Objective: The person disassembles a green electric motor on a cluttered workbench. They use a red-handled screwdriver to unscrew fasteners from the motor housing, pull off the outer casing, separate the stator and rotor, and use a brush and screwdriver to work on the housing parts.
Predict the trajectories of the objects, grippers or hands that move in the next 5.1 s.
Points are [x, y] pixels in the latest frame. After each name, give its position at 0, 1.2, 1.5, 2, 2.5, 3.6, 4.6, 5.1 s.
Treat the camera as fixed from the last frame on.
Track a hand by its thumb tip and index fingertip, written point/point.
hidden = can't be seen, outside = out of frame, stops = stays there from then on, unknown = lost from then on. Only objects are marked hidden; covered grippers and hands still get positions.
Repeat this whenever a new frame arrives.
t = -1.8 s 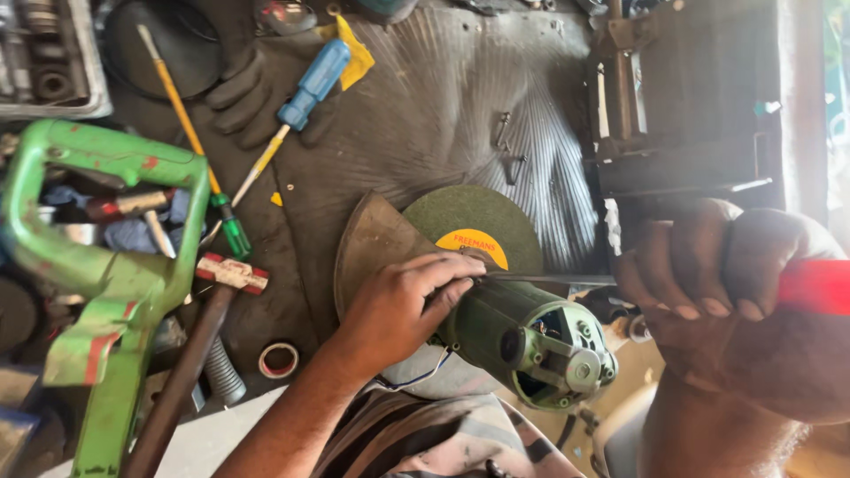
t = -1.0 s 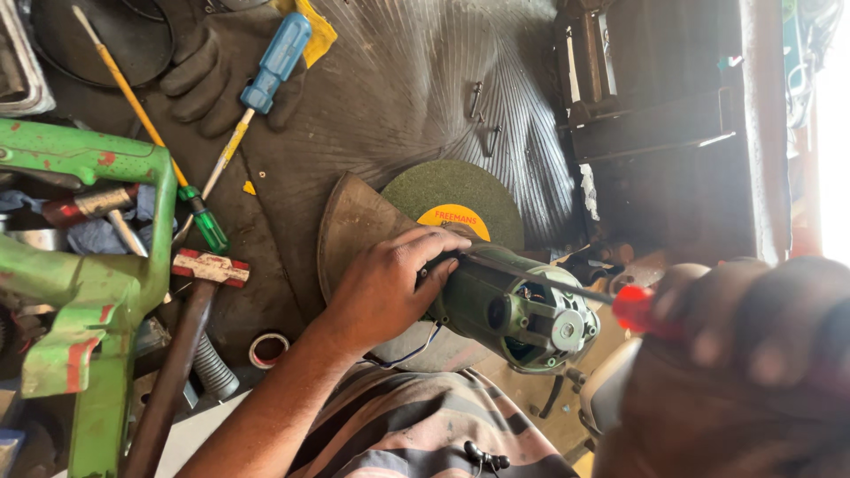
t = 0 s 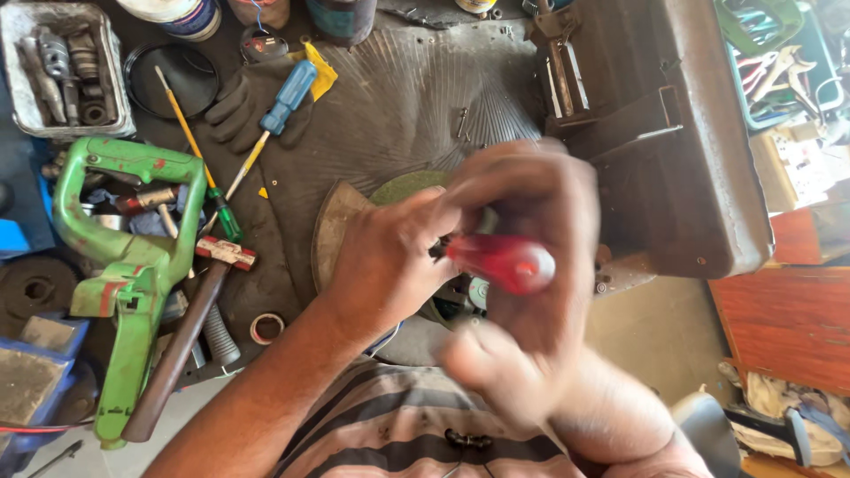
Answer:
red-handled screwdriver: [471, 252] [463, 224] [477, 249] [508, 238] [496, 234] [503, 250] [671, 229] [517, 144]
long dark screw: hidden hidden hidden hidden hidden hidden [417, 221] [443, 151]
left hand: [462, 249]/[450, 230] [445, 250]/[451, 215] [460, 263]/[445, 229] [465, 254]/[472, 222] [463, 263]/[445, 229] [466, 268]/[451, 230] [425, 214]/[428, 204] [461, 121]/[469, 102]
right hand: [494, 344]/[478, 204] [447, 248]/[464, 220] [454, 264]/[466, 243] [466, 250]/[475, 235] [459, 263]/[472, 231] [454, 263]/[476, 235] [741, 200]/[715, 169] [527, 209]/[520, 162]

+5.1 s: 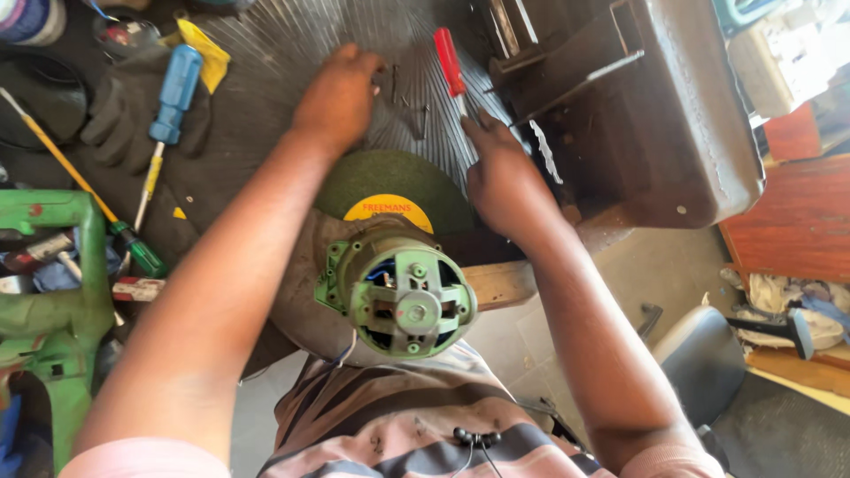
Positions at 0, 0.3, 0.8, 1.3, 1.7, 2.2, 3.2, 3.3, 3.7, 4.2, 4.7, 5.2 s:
green cylindrical motor housing: [405, 295] [405, 295] [397, 284] [400, 283] [402, 301] [371, 370] [176, 303] [152, 313] [172, 330] [198, 387] [222, 410] [262, 407]
long dark screw: [370, 118] [378, 70] stops
left hand: [387, 80]/[392, 54] [288, 222]/[349, 136] [424, 364]/[367, 226] [431, 366]/[366, 232] [433, 388]/[366, 236] [358, 467]/[244, 248] [32, 348]/[133, 242] [18, 346]/[128, 239] [24, 328]/[143, 267] [98, 392]/[188, 335] [120, 402]/[206, 343] [230, 383]/[273, 355]
right hand: [482, 170]/[465, 116] [468, 359]/[450, 220] [424, 316]/[420, 219] [417, 332]/[424, 215] [421, 343]/[435, 215] [447, 358]/[519, 217] [437, 304]/[461, 225] [431, 317]/[456, 240] [412, 301]/[420, 271] [411, 299]/[420, 262] [399, 431]/[422, 396] outside/[302, 349]

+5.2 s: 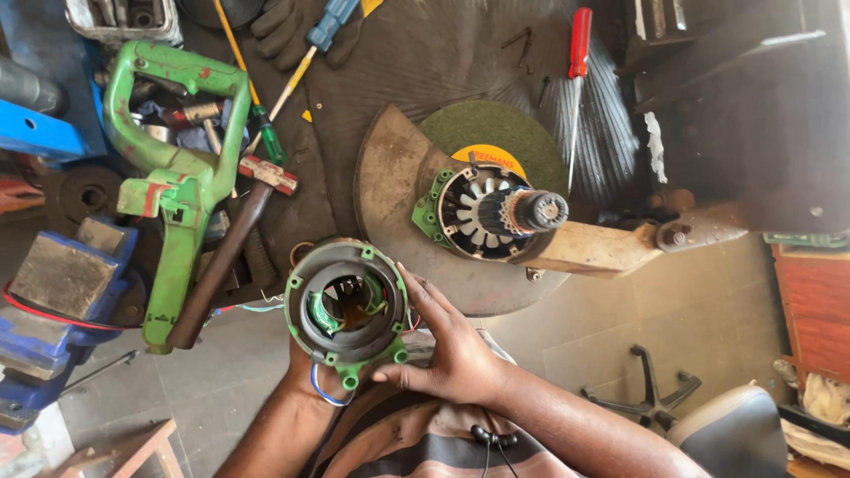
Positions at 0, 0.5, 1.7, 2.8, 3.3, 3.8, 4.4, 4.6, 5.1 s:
green cylindrical motor housing: [347, 305] [324, 268] [313, 259] hidden hidden hidden [295, 259] stops
left hand: [316, 282]/[358, 269] [330, 295]/[355, 268] [240, 283]/[246, 254] unknown
right hand: [378, 382]/[398, 260] [353, 345]/[385, 242] [371, 348]/[397, 236] [837, 311]/outside outside outside [732, 337]/[732, 316] [667, 355]/[668, 346] [585, 143]/[602, 110]

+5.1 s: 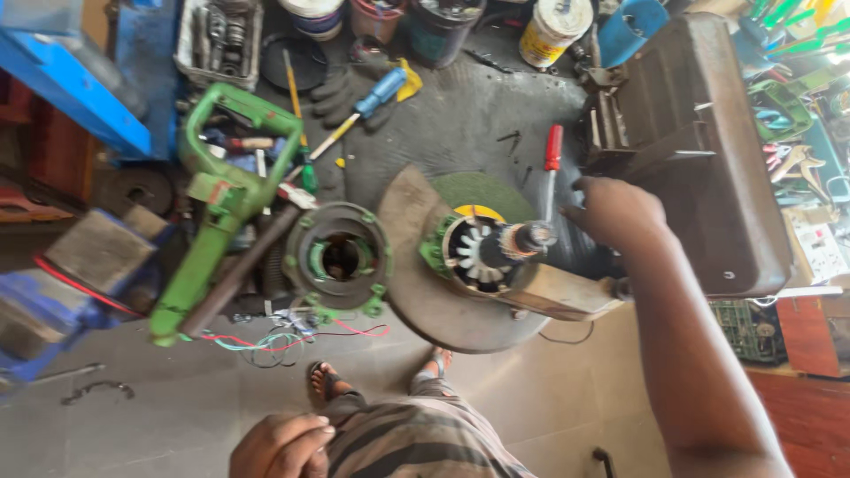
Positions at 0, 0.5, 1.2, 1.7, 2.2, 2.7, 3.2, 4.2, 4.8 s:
green cylindrical motor housing: [337, 258] [337, 258] [337, 258] [337, 258] [311, 318] [334, 279] [341, 216] [358, 218] [358, 218]
yellow-shaft screwdriver with green handle: [297, 117] [297, 117] [297, 104] [317, 112] [268, 288] [255, 247] [315, 236] [394, 365] [394, 353]
left hand: [317, 428]/[322, 422] [269, 203]/[267, 191] [330, 139]/[315, 139] [345, 135]/[325, 132] [232, 398]/[237, 360] [249, 349]/[253, 333] [286, 326]/[287, 310] [364, 305]/[375, 293] [340, 313]/[324, 278]
right hand: [565, 212]/[577, 192] [475, 348]/[488, 336] [443, 378]/[442, 366] [412, 392]/[409, 377] [302, 370]/[377, 306] [341, 325]/[380, 264] [366, 272]/[389, 235] [407, 425]/[410, 383] [414, 412]/[419, 379]

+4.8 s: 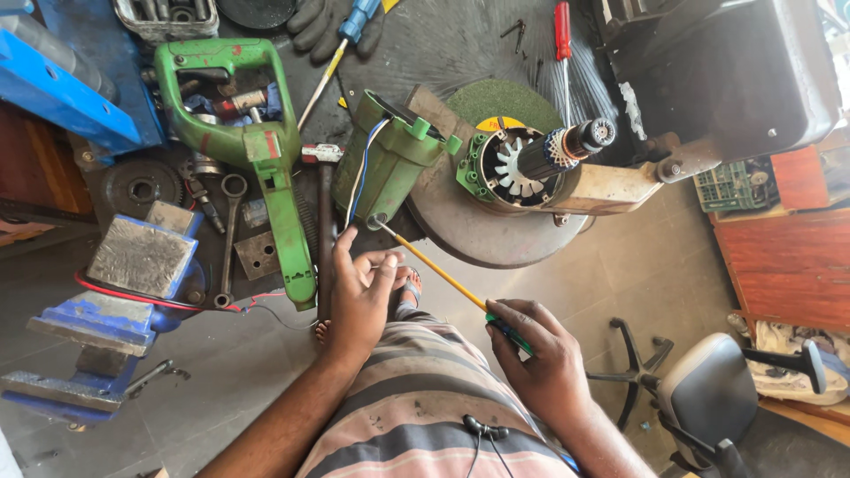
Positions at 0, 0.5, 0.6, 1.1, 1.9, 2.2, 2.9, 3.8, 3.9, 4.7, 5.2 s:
yellow-shaft screwdriver with green handle: [454, 284] [437, 293] [439, 298] [430, 289] [446, 307] [438, 314] [438, 306] [478, 310] [481, 309] [489, 303] [457, 279]
small black brush cap: [377, 222] [378, 223] [380, 222] [385, 217] [372, 217] [370, 217] hidden [362, 219] [361, 219] [361, 210] [365, 211]
left hand: [388, 258]/[359, 228] [381, 251]/[407, 260] [387, 249]/[410, 261] [392, 258]/[395, 250] [428, 268]/[416, 247] [408, 262]/[402, 245] [381, 225]/[373, 210] [382, 213]/[363, 214] [383, 215]/[364, 214] [388, 217]/[379, 201] [386, 223]/[376, 207]
right hand: [493, 332]/[491, 302] [481, 372]/[487, 346] [483, 379]/[486, 354] [486, 415]/[462, 393] [436, 315]/[428, 309] [435, 312]/[426, 310] [445, 307]/[433, 304] [475, 318]/[474, 312] [476, 315]/[476, 310] [477, 308]/[483, 299] [446, 287]/[455, 275]

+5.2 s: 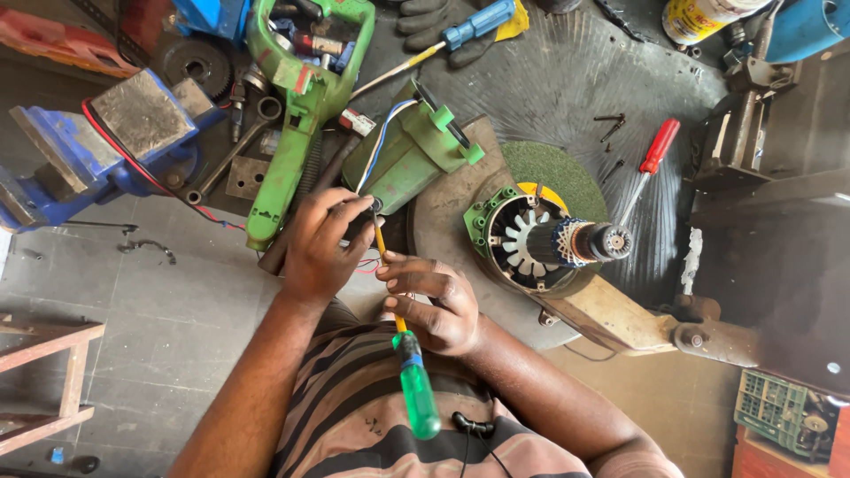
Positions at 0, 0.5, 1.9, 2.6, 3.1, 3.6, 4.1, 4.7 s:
yellow-shaft screwdriver with green handle: [397, 312] [388, 320] [382, 320] [430, 322] [409, 310] [368, 328] [275, 279] [261, 198]
small black brush cap: [373, 206] [369, 200] [378, 207] [321, 235] hidden hidden hidden hidden
left hand: [372, 222]/[367, 198] [378, 229]/[364, 219] [382, 225]/[377, 195] [349, 226]/[345, 214] [362, 234]/[373, 254] [366, 262]/[376, 272] [343, 232]/[324, 242] [321, 221]/[308, 207]
right hand: [379, 312]/[388, 304] [371, 313]/[383, 306] [368, 328]/[358, 319] [424, 347]/[431, 335] [401, 330]/[404, 320] [379, 325]/[381, 299] [390, 254]/[397, 219] [374, 233]/[386, 215]

